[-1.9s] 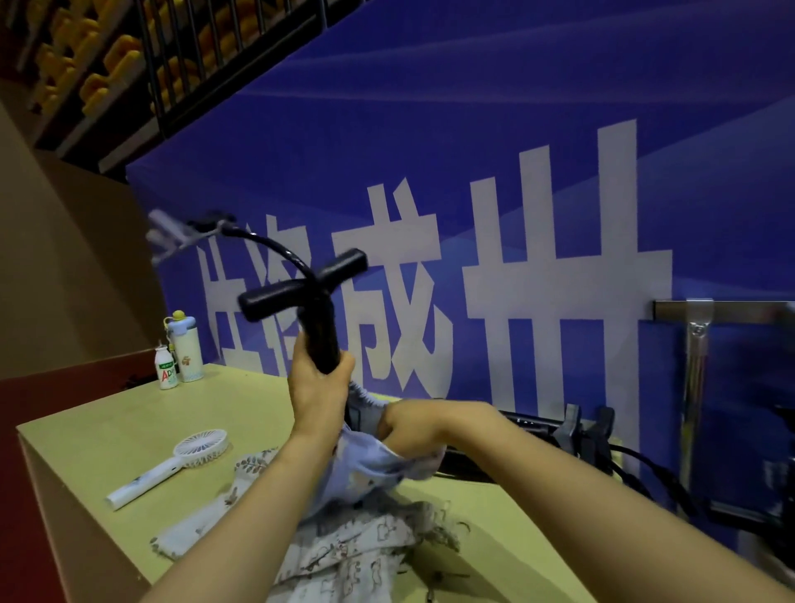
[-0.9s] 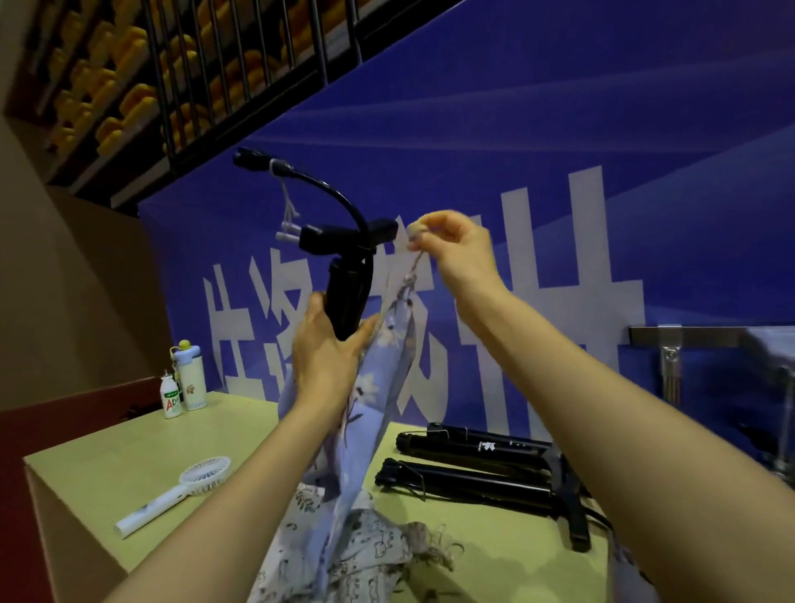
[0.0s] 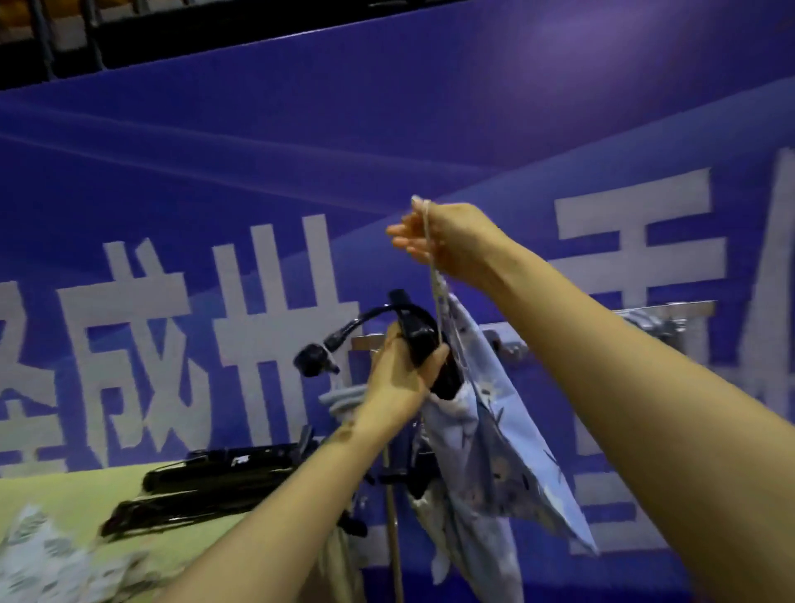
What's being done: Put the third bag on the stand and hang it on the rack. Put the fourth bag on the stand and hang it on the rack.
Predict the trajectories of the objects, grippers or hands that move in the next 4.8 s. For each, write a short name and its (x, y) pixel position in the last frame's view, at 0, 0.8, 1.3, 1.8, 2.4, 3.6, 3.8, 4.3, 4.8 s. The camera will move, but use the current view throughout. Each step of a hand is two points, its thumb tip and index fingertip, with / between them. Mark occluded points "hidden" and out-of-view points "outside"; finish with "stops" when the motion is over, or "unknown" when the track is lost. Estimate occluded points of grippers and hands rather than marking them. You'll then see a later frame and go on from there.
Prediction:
black hand pump: (434, 361) (510, 432) (533, 463) (525, 481) (525, 481) hidden hidden hidden hidden
blue floral drawstring bag: (497, 448) (549, 496) (545, 497) (523, 506) (523, 506) hidden hidden hidden hidden
white animal-print drawstring bag: (106, 582) (106, 582) (106, 582) (106, 582) (106, 582) outside outside outside outside
left hand: (453, 342)/(427, 332) (496, 399)/(508, 396) (504, 349)/(511, 355) (505, 367)/(510, 371) (206, 459)/(215, 466) (119, 554)/(113, 553) (59, 504)/(69, 514) outside (1, 471)/outside
right hand: (412, 202)/(405, 223) (507, 325)/(506, 336) (512, 338)/(519, 348) (523, 327)/(525, 329) (234, 463)/(248, 469) (149, 536)/(144, 546) (125, 528)/(114, 534) (32, 517)/(8, 517) (58, 520)/(49, 524)

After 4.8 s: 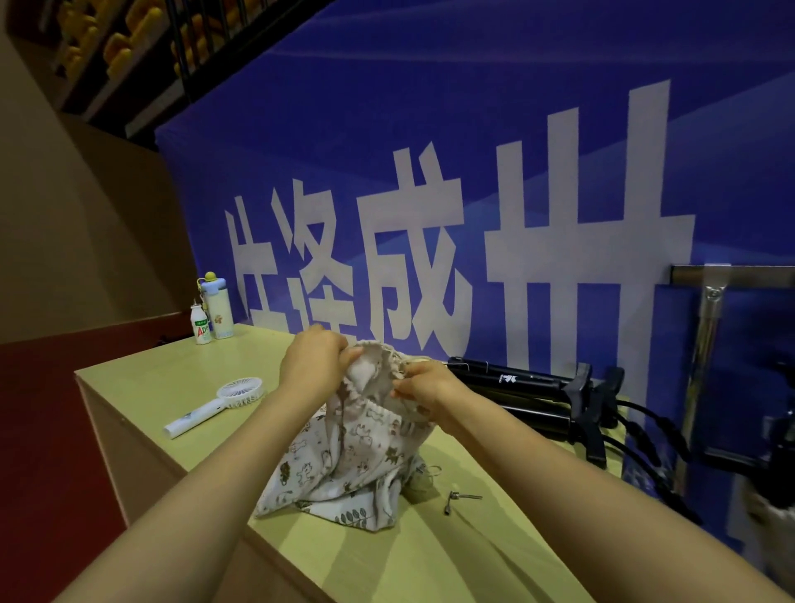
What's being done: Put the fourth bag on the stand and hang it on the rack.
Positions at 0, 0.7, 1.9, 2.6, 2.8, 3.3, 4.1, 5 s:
white animal-print drawstring bag: (354, 435) (372, 425) (393, 432) (386, 433) (395, 429) (420, 433) (386, 363) outside
black hand pump: (522, 418) (522, 418) (498, 380) (495, 352) (499, 373) (462, 341) (409, 269) outside
left hand: (360, 340)/(341, 365) (359, 325)/(359, 340) (382, 342)/(377, 358) (366, 323)/(359, 338) (390, 310)/(392, 336) (456, 354)/(458, 349) (415, 287)/(405, 259) outside
right hand: (394, 391)/(389, 392) (413, 357)/(406, 367) (510, 385)/(514, 362) (528, 366)/(521, 334) (529, 386)/(519, 354) (458, 358)/(450, 337) (427, 275)/(414, 274) outside

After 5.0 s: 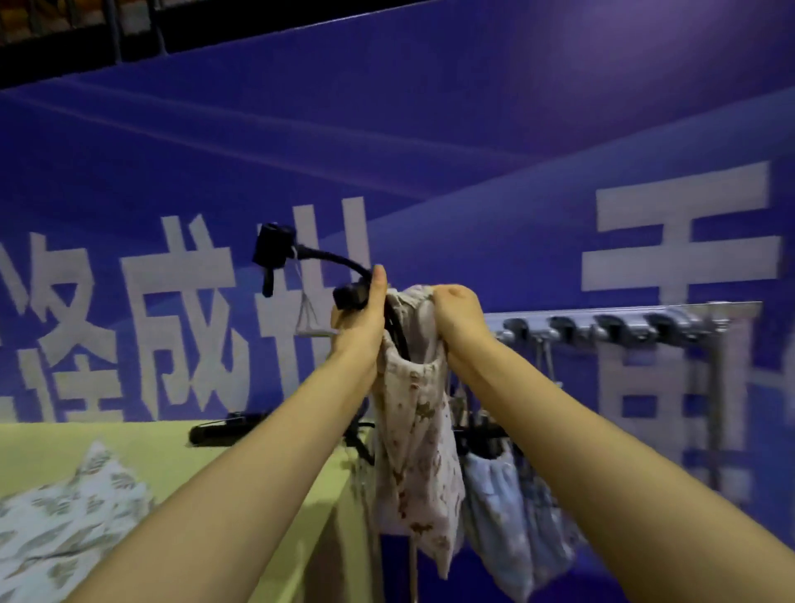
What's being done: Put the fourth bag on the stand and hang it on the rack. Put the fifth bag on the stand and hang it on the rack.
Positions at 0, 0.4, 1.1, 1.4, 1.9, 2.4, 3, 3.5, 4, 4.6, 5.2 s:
white animal-print drawstring bag: (416, 435) (536, 467) (597, 501) (599, 504) (631, 477) (617, 455) (625, 436) (604, 458) (592, 486) hidden hidden
black hand pump: (391, 342) (499, 356) (569, 431) (593, 441) (589, 450) (586, 440) (597, 450) (591, 468) (592, 513) hidden hidden
white leaf-print drawstring bag: (56, 541) (56, 541) (56, 541) (56, 541) (56, 541) (56, 541) (56, 541) (56, 541) (56, 541) (56, 541) outside
left hand: (376, 264)/(377, 289) (485, 284)/(466, 308) (596, 379)/(565, 379) (602, 426)/(592, 382) (589, 348)/(604, 360) (587, 330)/(595, 342) (577, 323)/(589, 333) (580, 343)/(587, 346) (439, 366)/(447, 369) (121, 539)/(104, 544) (133, 542)/(97, 547)
right hand: (428, 299)/(412, 310) (538, 337)/(530, 324) (619, 335)/(614, 344) (606, 330)/(608, 337) (596, 320)/(594, 331) (606, 318)/(599, 324) (602, 313)/(596, 318) (598, 336)/(598, 342) (470, 341)/(468, 348) (211, 549)/(217, 528) (197, 528)/(193, 529)

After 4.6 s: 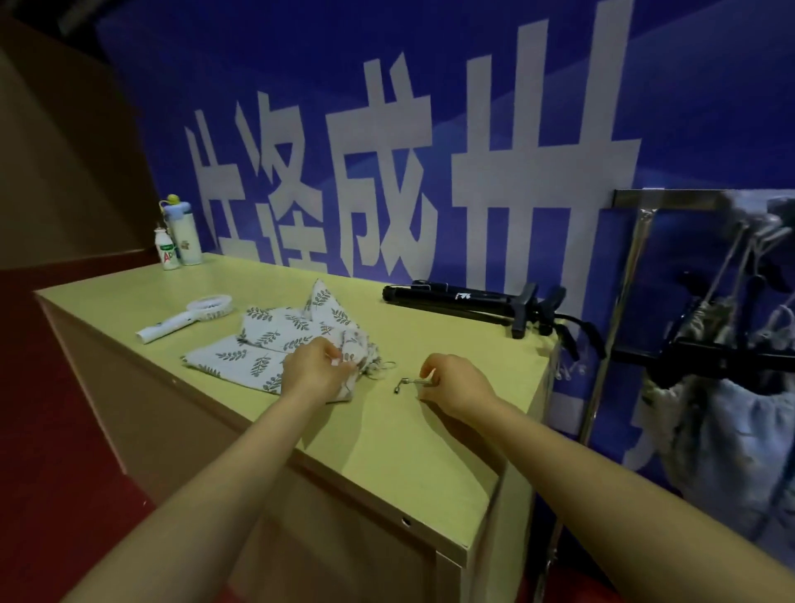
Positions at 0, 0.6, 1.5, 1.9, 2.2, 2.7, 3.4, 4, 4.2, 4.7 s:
white leaf-print drawstring bag: (267, 361) (265, 370) (299, 347) (300, 345) (312, 349) (272, 365) (292, 363) (303, 348) (299, 352) (298, 337)
black hand pump with white logo: (460, 301) (460, 301) (460, 301) (460, 301) (460, 301) (456, 301) (448, 278) (443, 299) (434, 299) (401, 276)
small metal inflation needle: (414, 380) (404, 372) (327, 290) hidden hidden hidden hidden hidden hidden hidden
left hand: (352, 359)/(339, 359) (357, 365)/(334, 360) (272, 257)/(283, 266) (283, 248)/(297, 254) (312, 237)/(317, 248) (339, 250)/(343, 262) (340, 252)/(343, 267) (341, 232)/(341, 246) (353, 231)/(346, 246) (390, 234)/(388, 247)
right hand: (418, 389)/(421, 374) (404, 369)/(398, 368) (328, 286)/(323, 287) (309, 295)/(304, 307) (417, 279)/(422, 279) (455, 303)/(465, 292) (459, 289)/(467, 268) (463, 322)/(469, 291) (460, 323)/(463, 291) (407, 289)/(399, 263)

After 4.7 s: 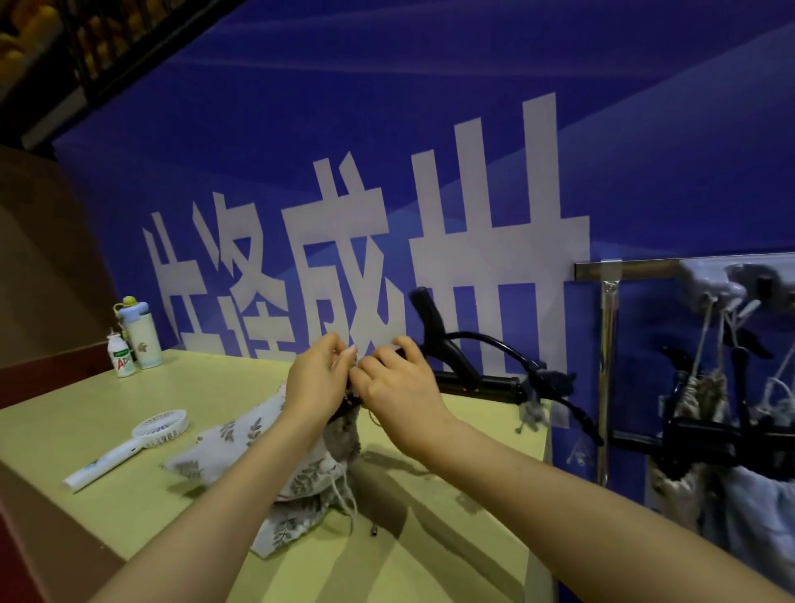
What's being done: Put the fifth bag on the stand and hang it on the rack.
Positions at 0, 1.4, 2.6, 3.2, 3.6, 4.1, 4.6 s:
white leaf-print drawstring bag: (267, 441) (360, 374) outside outside outside outside outside
black hand pump with white logo: (366, 388) (354, 192) outside outside outside outside outside
left hand: (349, 343)/(348, 358) (384, 179)/(346, 158) outside outside outside outside outside
right hand: (374, 402)/(362, 375) (426, 252)/(405, 264) outside outside outside outside outside

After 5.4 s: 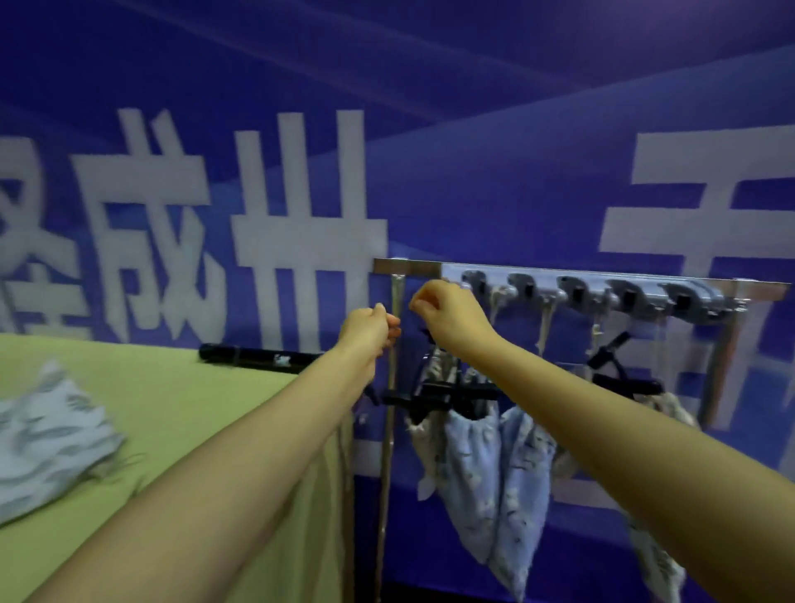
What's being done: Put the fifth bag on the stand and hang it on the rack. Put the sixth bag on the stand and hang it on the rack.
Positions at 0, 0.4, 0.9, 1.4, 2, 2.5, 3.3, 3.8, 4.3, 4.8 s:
white leaf-print drawstring bag: (50, 441) (50, 441) outside outside (9, 406) (53, 399) (143, 400) (134, 405) (132, 392) (109, 408)
black hand pump with white logo: (280, 361) (280, 361) (280, 361) (280, 361) (280, 361) (280, 361) (278, 362) (270, 337) (239, 332) (227, 345)
small metal inflation needle: (136, 490) (136, 490) (136, 490) (139, 482) (34, 389) hidden hidden hidden hidden hidden
left hand: (376, 303)/(400, 321) (131, 376)/(163, 392) (46, 448)/(33, 476) (64, 468)/(42, 488) outside/(6, 322) outside/(21, 297) (146, 319)/(158, 333) (120, 330)/(129, 347) (87, 306)/(91, 319) (155, 297)/(152, 314)
right hand: (420, 300)/(419, 309) (190, 427)/(200, 419) (113, 487)/(151, 482) (156, 469)/(157, 479) (29, 392)/(29, 411) (51, 374)/(51, 384) (278, 359)/(286, 354) (270, 340)/(286, 338) (252, 341)/(261, 324) (249, 366)/(248, 340)

